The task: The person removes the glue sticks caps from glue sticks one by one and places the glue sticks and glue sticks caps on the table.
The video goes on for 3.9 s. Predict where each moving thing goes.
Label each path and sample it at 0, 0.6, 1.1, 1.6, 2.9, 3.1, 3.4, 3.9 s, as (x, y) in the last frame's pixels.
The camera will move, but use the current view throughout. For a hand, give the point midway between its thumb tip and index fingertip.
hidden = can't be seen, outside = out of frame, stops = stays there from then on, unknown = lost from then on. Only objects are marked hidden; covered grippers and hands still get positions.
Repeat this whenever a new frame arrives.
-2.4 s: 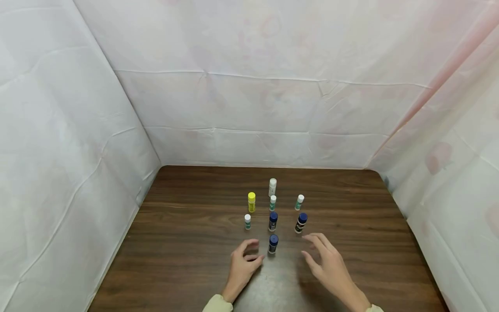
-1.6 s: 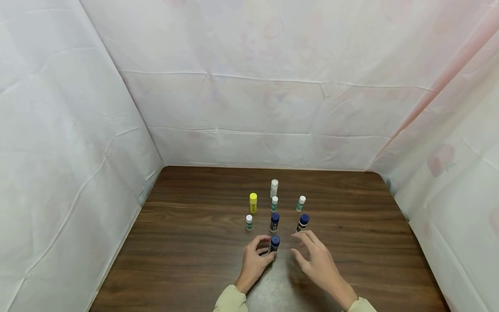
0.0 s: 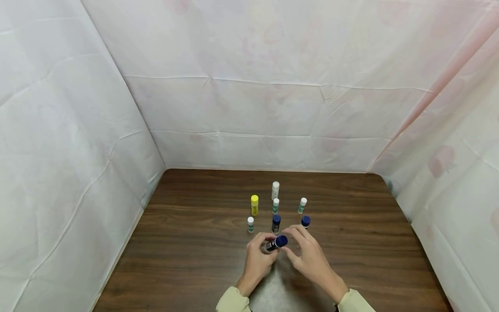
dark blue glue stick: (274, 245) (271, 244) (269, 246) (269, 249) (268, 258) (267, 260) (266, 262) (257, 257)
dark blue cap: (281, 241) (285, 242) (285, 244) (285, 248) (286, 256) (286, 257) (286, 258) (295, 249)
left hand: (278, 246) (276, 245) (274, 247) (273, 251) (273, 258) (273, 261) (273, 263) (261, 260)
right hand: (282, 243) (280, 247) (280, 250) (280, 253) (281, 261) (282, 263) (281, 264) (293, 257)

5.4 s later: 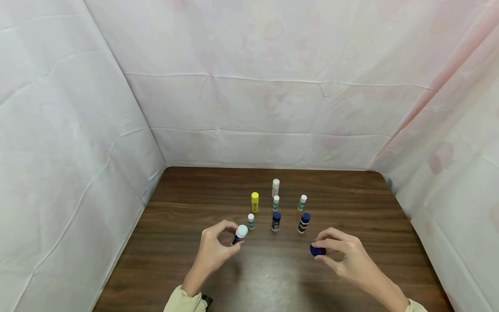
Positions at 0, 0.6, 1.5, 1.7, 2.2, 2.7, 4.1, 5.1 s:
dark blue glue stick: (239, 237) (226, 223) (219, 202) (220, 199) (219, 191) stops
dark blue cap: (317, 250) (326, 258) (336, 276) (339, 279) (344, 285) (344, 288) (344, 284) (344, 284)
left hand: (238, 239) (225, 225) (218, 203) (218, 199) (217, 192) (218, 191) (217, 198) (227, 216)
right hand: (314, 257) (323, 264) (332, 282) (335, 285) (339, 291) (341, 295) (342, 274) (327, 252)

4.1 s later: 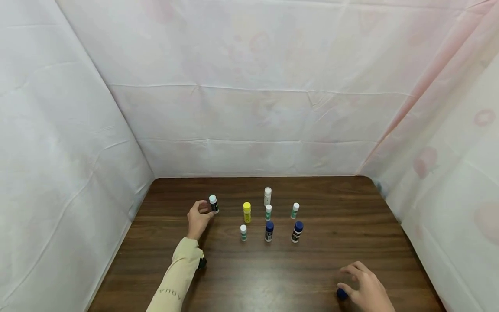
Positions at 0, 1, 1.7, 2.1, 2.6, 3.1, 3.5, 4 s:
left hand: (208, 209) (219, 228) (230, 236) (234, 236) (240, 236) (242, 235) stops
right hand: (339, 283) (323, 261) (304, 254) (296, 250) (284, 247) (276, 243) (273, 240) (268, 238)

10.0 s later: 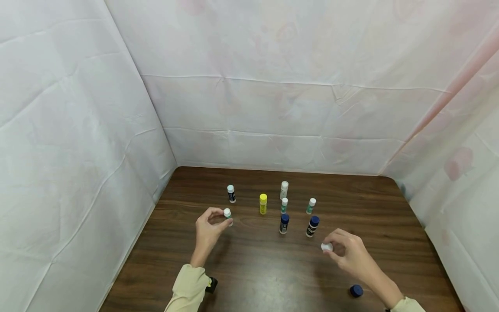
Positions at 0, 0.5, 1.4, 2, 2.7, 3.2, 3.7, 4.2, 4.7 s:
small white cap: (327, 248) (337, 256) (346, 268) stops
left hand: (225, 219) (226, 213) (229, 211) (230, 215) (227, 216) (232, 217) (245, 222) (253, 224) (258, 226)
right hand: (325, 253) (336, 262) (345, 273) (346, 275) (347, 269) (345, 259) (338, 252) (330, 243) (322, 239)

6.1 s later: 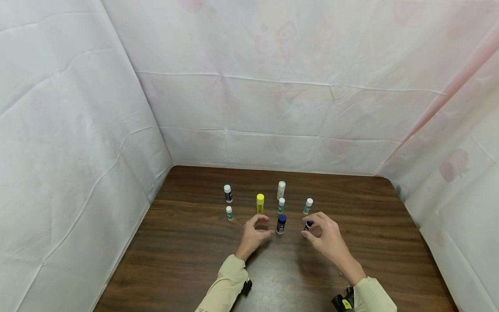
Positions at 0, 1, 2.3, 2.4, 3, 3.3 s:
right hand: (302, 229) (292, 225) (284, 223) (283, 223) stops

